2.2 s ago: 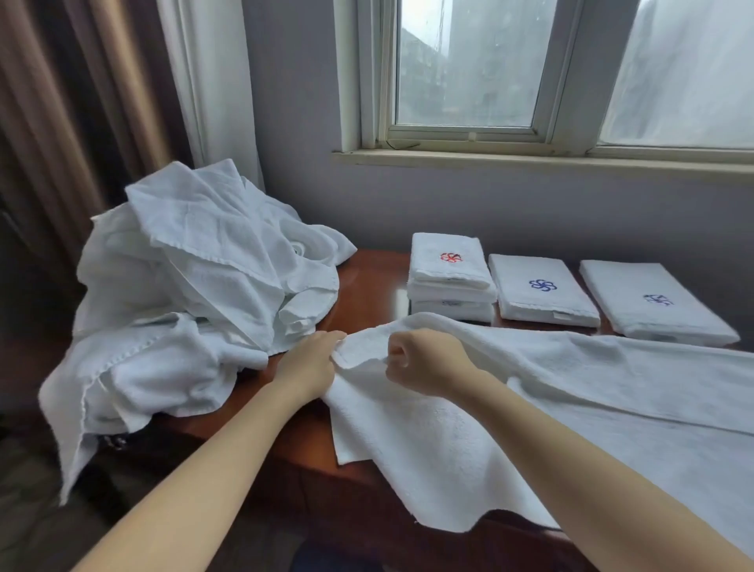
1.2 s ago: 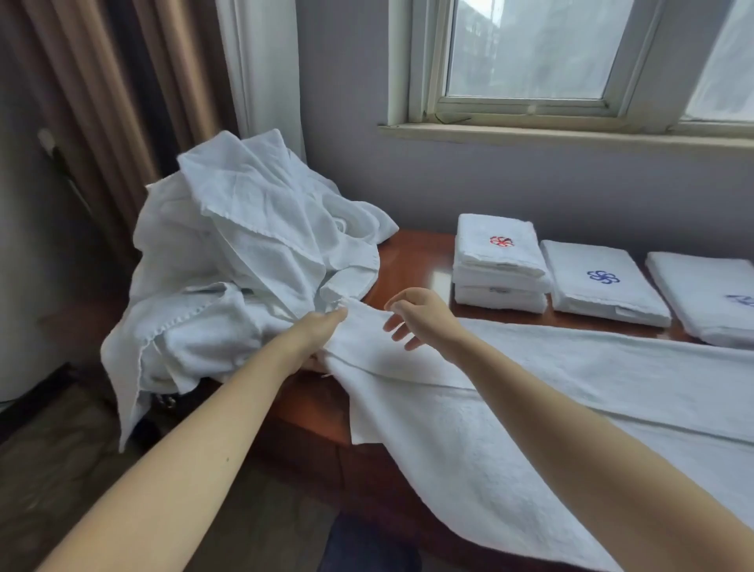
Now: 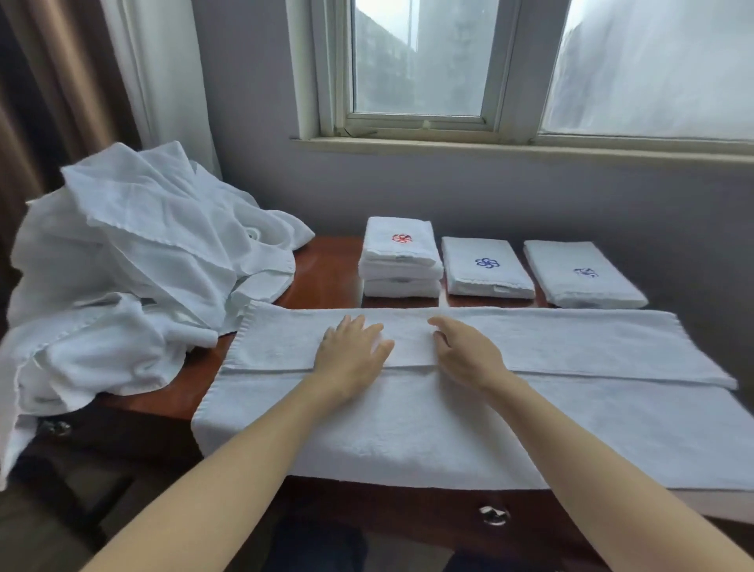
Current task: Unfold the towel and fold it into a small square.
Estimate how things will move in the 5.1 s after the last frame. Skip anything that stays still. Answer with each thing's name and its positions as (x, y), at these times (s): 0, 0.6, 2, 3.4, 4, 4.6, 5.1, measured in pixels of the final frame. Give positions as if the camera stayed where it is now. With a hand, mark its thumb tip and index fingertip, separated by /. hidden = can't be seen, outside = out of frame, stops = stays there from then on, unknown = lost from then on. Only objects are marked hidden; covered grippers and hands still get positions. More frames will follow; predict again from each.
white towel with red flower: (454, 395) (446, 387) (488, 369) (473, 361) (430, 358) (433, 358) (436, 352)
left hand: (389, 338)/(381, 321) (421, 331)/(412, 306) (309, 338)/(314, 342) (350, 332)/(358, 313) (515, 340)/(518, 322) (592, 352)/(574, 364) (587, 324)/(590, 328)
right hand: (441, 332)/(429, 320) (456, 335)/(468, 310) (428, 346)/(421, 351) (405, 320)/(402, 325) (565, 357)/(555, 342) (715, 377)/(691, 360) (728, 339)/(711, 301)

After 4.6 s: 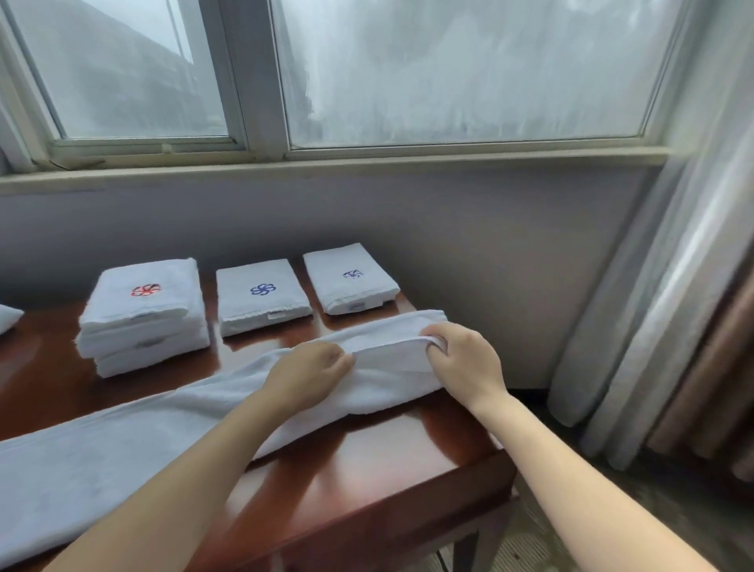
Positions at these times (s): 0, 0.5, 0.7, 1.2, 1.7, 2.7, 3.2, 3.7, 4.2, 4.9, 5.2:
white towel with red flower: (200, 425) (214, 411) (218, 411) (236, 403) (245, 405) (267, 404) (265, 408) (270, 402) (311, 385) (334, 377) (333, 381)
left hand: (349, 356)/(342, 372) (350, 327)/(355, 328) (349, 328)/(351, 328) (380, 321)/(376, 322) (377, 323)/(387, 306) (16, 468)/(27, 444) outside (65, 384)/(32, 350) (213, 315)/(233, 314) (264, 385)/(247, 358) (208, 402)/(196, 364)
right hand: (434, 345)/(419, 335) (443, 306)/(429, 278) (426, 323)/(424, 299) (460, 330)/(478, 338) (475, 331)/(494, 305) (102, 441)/(93, 415) (45, 487)/(60, 439) (78, 364)/(72, 367) (283, 361)/(263, 351) (277, 372)/(277, 346) (240, 396)/(257, 354)

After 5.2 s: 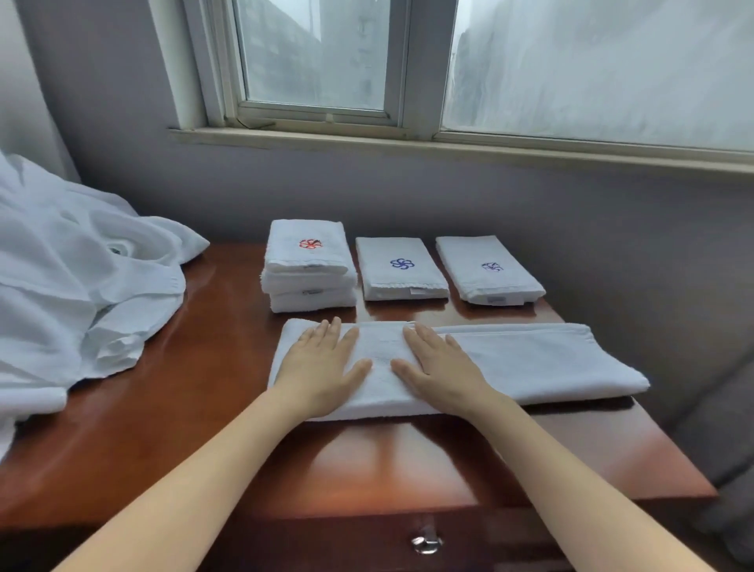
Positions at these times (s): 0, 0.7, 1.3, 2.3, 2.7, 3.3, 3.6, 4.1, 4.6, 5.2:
white towel with red flower: (471, 368) (334, 372) (340, 371) (282, 367) (236, 378) (246, 379) (246, 378) (254, 377) (253, 383) (308, 412)
left hand: (365, 357)/(353, 320) (364, 354)/(356, 324) (472, 377)/(452, 333) (252, 239)/(289, 269) (188, 312)/(190, 329) (190, 334)/(166, 342) (186, 317)/(172, 326) (232, 328)/(249, 313) (227, 336)/(238, 325) (278, 364)/(254, 360)
right hand: (394, 359)/(406, 324) (387, 353)/(391, 328) (471, 345)/(494, 323) (271, 262)/(269, 238) (223, 307)/(213, 299) (223, 381)/(251, 331) (217, 383)/(249, 327) (235, 389)/(267, 326) (250, 411)/(250, 354) (394, 392)/(358, 386)

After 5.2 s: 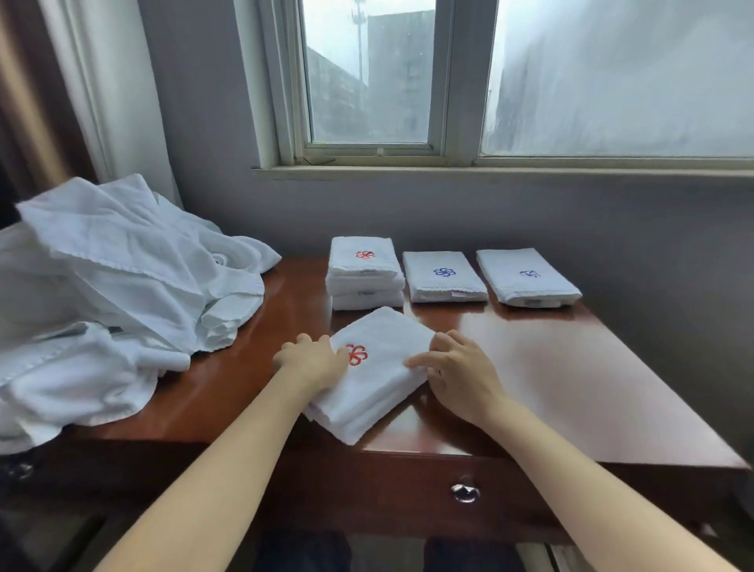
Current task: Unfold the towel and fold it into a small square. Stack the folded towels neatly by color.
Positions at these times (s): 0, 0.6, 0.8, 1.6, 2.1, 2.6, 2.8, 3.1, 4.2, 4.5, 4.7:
white towel with red flower: (368, 372) (410, 371) (413, 373) (455, 251) (448, 252) (442, 268) (439, 260) stops
white towel with dark blue flower: (106, 242) (106, 242) (106, 242) (106, 242) (106, 242) (106, 242) (106, 242) (106, 242) (98, 261) (126, 261) (163, 282)
left hand: (341, 344)/(321, 343) (360, 388)/(371, 350) (369, 393)/(376, 349) (420, 264)/(425, 218) (421, 253)/(422, 221) (418, 264)/(426, 270) (426, 264)/(429, 259) (360, 264)/(363, 252) (86, 216)/(93, 225) (140, 177)/(144, 183) (204, 177)/(209, 183)
right hand: (437, 368)/(406, 362) (455, 368)/(449, 349) (455, 382)/(450, 345) (496, 261)/(493, 218) (480, 251)/(474, 224) (475, 265)/(465, 258) (459, 258)/(456, 246) (389, 258)/(380, 238) (112, 266)/(107, 219) (128, 223)/(100, 185) (180, 196)/(168, 196)

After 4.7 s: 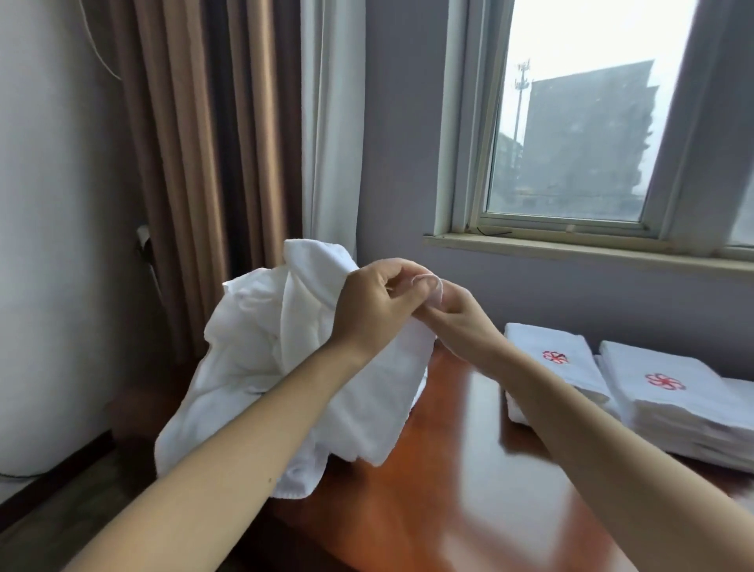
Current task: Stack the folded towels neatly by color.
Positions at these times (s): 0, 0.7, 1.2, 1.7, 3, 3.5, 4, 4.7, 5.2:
white towel with dark blue flower: (365, 377) outside outside outside outside outside outside outside outside
left hand: (429, 277)/(431, 284) outside (645, 528)/(651, 511) (596, 510)/(551, 445) (695, 475)/(696, 472) (688, 403)/(681, 409) (735, 451)/(704, 475) outside outside
right hand: (401, 293)/(391, 293) outside (656, 543)/(631, 509) (670, 556)/(649, 499) outside outside outside outside outside

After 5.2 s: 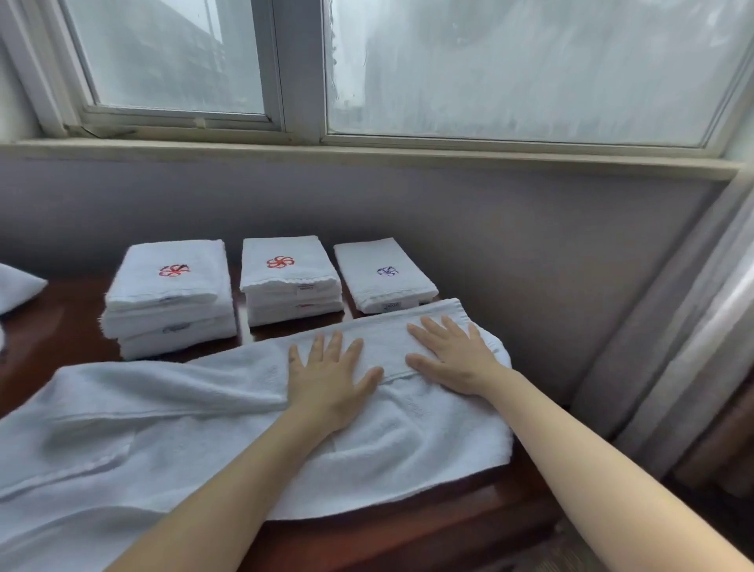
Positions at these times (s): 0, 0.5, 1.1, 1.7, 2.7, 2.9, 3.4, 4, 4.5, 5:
white towel with dark blue flower: (265, 430) (268, 470) (251, 454) (226, 466) (209, 473) (211, 472) (242, 464) (297, 414) stops
left hand: (377, 366)/(358, 334) (295, 371)/(303, 365) outside/(16, 476) outside outside outside outside (87, 424)/(78, 385) (106, 410)/(91, 368) (88, 458)/(62, 404)
right hand: (409, 355)/(409, 323) (342, 368)/(330, 337) (92, 432)/(24, 430) (45, 378)/(53, 376) (46, 397)/(44, 389) (45, 415)/(37, 411) (26, 463)/(38, 465) (147, 411)/(146, 375) (149, 403)/(156, 365) (173, 431)/(214, 366)

